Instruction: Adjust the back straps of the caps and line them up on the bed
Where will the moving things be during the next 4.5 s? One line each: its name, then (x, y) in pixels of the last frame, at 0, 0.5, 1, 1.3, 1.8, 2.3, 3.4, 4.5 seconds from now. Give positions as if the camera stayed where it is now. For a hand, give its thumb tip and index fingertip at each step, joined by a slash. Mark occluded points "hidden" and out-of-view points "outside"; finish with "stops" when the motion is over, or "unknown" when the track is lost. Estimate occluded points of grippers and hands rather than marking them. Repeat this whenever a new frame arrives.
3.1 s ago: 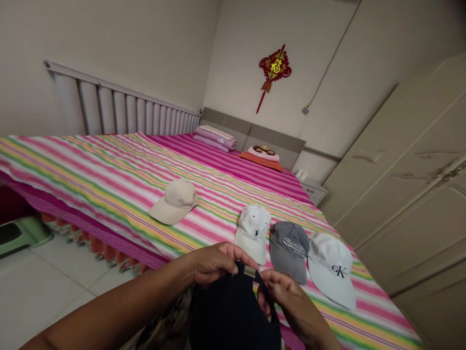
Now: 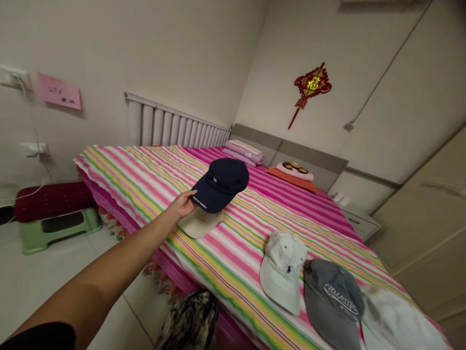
navy baseball cap: (221, 185) (204, 213) stops
white cap with small polo logo: (283, 267) (283, 267) (283, 267) (283, 263) (288, 274) outside outside outside
left hand: (197, 195)/(201, 190) (187, 219)/(190, 214) (181, 228)/(181, 230) (185, 224)/(183, 224) (206, 237)/(205, 250) (264, 291)/(273, 281) (289, 320)/(291, 318) (277, 297)/(273, 302)

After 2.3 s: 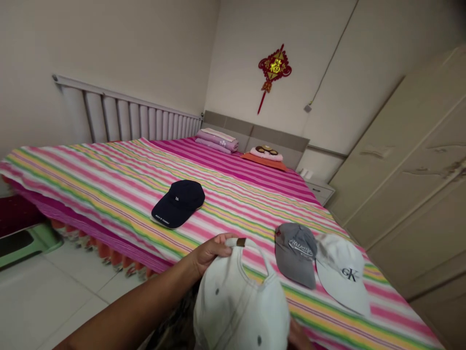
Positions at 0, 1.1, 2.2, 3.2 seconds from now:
white cap with small polo logo: (242, 301) (237, 339) (231, 327) (244, 303)
left hand: (231, 253)/(239, 245) (250, 269)/(253, 267) (240, 255)/(238, 260) (198, 321)/(215, 306)

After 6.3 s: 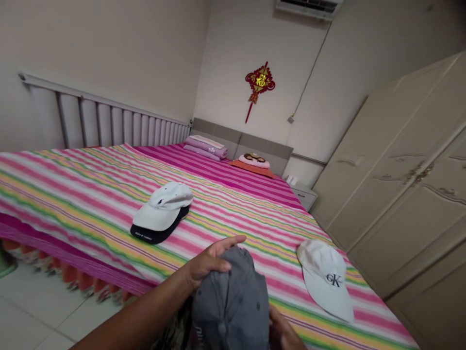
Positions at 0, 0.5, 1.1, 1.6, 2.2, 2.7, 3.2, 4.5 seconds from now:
gray cap with white lettering: (232, 303) (234, 331) outside outside (228, 341) (236, 349) outside outside
left hand: (230, 268)/(243, 239) (240, 286)/(244, 239) (225, 307)/(252, 301) (242, 297)/(249, 297) (245, 309)/(251, 310) (242, 312)/(249, 320) (248, 313)/(247, 317) (241, 306)/(240, 311)
right hand: (280, 318)/(259, 296) (258, 287)/(258, 282) (254, 301)/(253, 292) (259, 309)/(248, 291) (255, 304)/(247, 309) (262, 315)/(252, 310) (259, 305)/(258, 314) (256, 316)/(243, 302)

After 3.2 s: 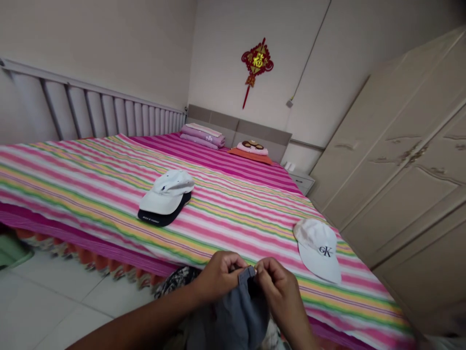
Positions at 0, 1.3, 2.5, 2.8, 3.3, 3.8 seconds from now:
gray cap with white lettering: (234, 311) (230, 314) (237, 312) (234, 315) (229, 303) (235, 282)
left hand: (250, 273)/(249, 277) (244, 268)/(243, 273) (244, 264)/(243, 265) (234, 257)/(233, 254) (233, 256)/(236, 247) (204, 293)/(210, 285)
right hand: (260, 267)/(258, 274) (257, 274)/(246, 265) (248, 269)/(252, 276) (274, 252)/(272, 271) (249, 296)/(251, 302) (264, 263)/(257, 255)

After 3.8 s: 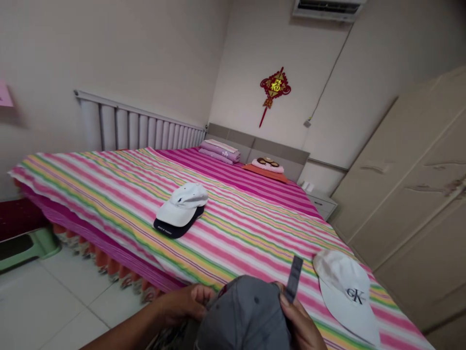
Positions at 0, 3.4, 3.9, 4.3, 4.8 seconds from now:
gray cap with white lettering: (244, 315) (184, 201) stops
white CK cap: (347, 291) hidden (302, 276) (269, 322) (257, 349)

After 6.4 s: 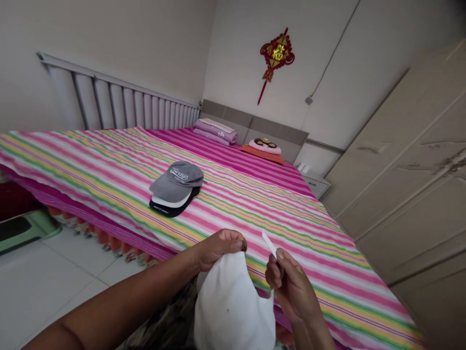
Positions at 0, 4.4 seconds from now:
navy baseball cap: (168, 210) (178, 210)
gray cap with white lettering: (177, 181) (176, 201)
white CK cap: (233, 306) (182, 177)
left hand: (244, 244)/(241, 250) (167, 202)/(168, 195)

